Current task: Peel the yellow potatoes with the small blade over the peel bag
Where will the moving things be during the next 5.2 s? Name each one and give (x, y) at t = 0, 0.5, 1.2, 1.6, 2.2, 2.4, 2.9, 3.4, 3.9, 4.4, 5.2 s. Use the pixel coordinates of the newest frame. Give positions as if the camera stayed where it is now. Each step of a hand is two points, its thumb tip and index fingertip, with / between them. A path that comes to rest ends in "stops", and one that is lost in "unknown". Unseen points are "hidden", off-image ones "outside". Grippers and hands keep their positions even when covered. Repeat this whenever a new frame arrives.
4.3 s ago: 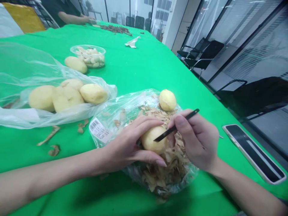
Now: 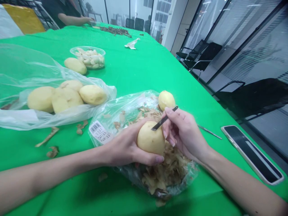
left hand: (165, 161)/(163, 136) (166, 163)/(163, 139) (165, 163)/(165, 137) (164, 161)/(164, 137) (165, 163)/(171, 139) (166, 163)/(168, 135) (165, 165)/(171, 141) (164, 164)/(169, 139) (164, 165)/(168, 144) (163, 163)/(164, 139) (164, 161)/(168, 139)
right hand: (163, 107)/(162, 122) (161, 108)/(167, 132) (163, 105)/(162, 120) (164, 105)/(163, 118) (160, 108)/(165, 129) (161, 106)/(164, 122) (159, 109)/(168, 131) (161, 108)/(168, 130) (160, 111)/(167, 129) (165, 107)/(165, 122) (163, 110)/(165, 127)

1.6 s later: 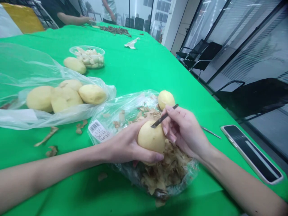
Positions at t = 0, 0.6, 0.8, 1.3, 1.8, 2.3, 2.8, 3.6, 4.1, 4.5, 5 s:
small black blade: (165, 116) (161, 119) (164, 118) (162, 121) (165, 120) (164, 122) (167, 118) (166, 120) (166, 119) (164, 122) (165, 120)
left hand: (164, 161)/(164, 136) (165, 162)/(171, 139) (165, 162)/(168, 135) (164, 164)/(170, 141) (163, 163)/(169, 139) (164, 164)/(168, 143) (162, 162)/(163, 138) (163, 160)/(168, 138) (165, 159)/(163, 139) (164, 159)/(167, 143) (162, 175)/(169, 138)
right hand: (164, 104)/(162, 117) (159, 107)/(165, 128) (161, 106)/(164, 122) (158, 109)/(168, 131) (161, 107)/(167, 130) (160, 110)/(166, 129) (164, 106)/(165, 121) (163, 109)/(165, 126) (164, 108)/(164, 125) (161, 110)/(165, 129) (161, 108)/(168, 134)

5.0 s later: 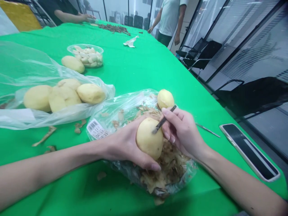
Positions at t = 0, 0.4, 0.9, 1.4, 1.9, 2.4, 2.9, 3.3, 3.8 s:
small black blade: (164, 119) (164, 120) (161, 124) (162, 124) (164, 121) (163, 123) (163, 123) (166, 114) (162, 120)
left hand: (161, 173)/(168, 137) (162, 167)/(167, 136) (161, 168)/(167, 145) (160, 170)/(168, 146) (161, 168)/(172, 139) (162, 165)/(171, 139) (163, 164)/(173, 139) (161, 169)/(172, 130) (161, 169)/(174, 141)
right hand: (160, 107)/(167, 133) (161, 108)/(165, 132) (158, 113)/(165, 131) (159, 113)/(164, 131) (161, 110)/(166, 131) (160, 112)/(164, 129) (160, 111)/(164, 129) (165, 104)/(166, 124) (160, 109)/(164, 130)

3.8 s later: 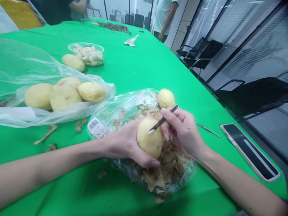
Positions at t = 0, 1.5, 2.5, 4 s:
small black blade: (163, 119) (160, 125) (165, 117) (173, 108)
left hand: (161, 168)/(174, 140) (159, 167)/(165, 148) (163, 165)/(170, 135) (165, 155)/(162, 125)
right hand: (161, 109)/(164, 130) (157, 114)/(163, 131) (166, 104)/(164, 119) (172, 100)/(169, 110)

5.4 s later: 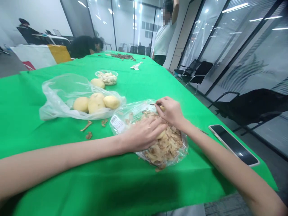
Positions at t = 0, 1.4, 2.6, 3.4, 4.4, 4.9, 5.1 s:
small black blade: (155, 105) (153, 118) (157, 115) (157, 115) (154, 117) stops
left hand: (157, 137)/(165, 127) (159, 136)/(164, 136) (158, 135)/(165, 134) (158, 135)/(166, 132) (158, 135)/(159, 138) stops
right hand: (156, 104)/(155, 105) (157, 126)/(148, 124) (156, 122)/(155, 120) (157, 121)/(155, 119) (154, 126)/(149, 122) stops

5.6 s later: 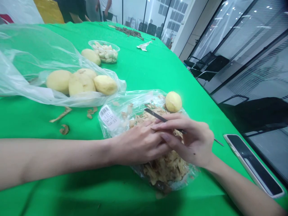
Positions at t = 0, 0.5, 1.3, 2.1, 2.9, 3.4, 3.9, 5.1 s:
large yellow potato: hidden (166, 136) (157, 120) (151, 124) (161, 134) (156, 124) (154, 122) (154, 122)
small black blade: (165, 121) (173, 109) (181, 103) (189, 105) (195, 103) (179, 109) (178, 108) (173, 112)
left hand: (166, 146)/(165, 144) (165, 145)/(178, 139) (170, 130)/(168, 109) (150, 104)/(160, 107) (165, 156)/(177, 121) (167, 136)/(168, 116) (170, 136)/(165, 113) (170, 134)/(166, 117)
right hand: (163, 135)/(159, 130) (181, 122)/(172, 118) (184, 103)/(173, 105) (179, 100)/(173, 111) (189, 95)/(181, 98) (174, 107)/(171, 107) (177, 103)/(171, 113) (170, 108)/(169, 116)

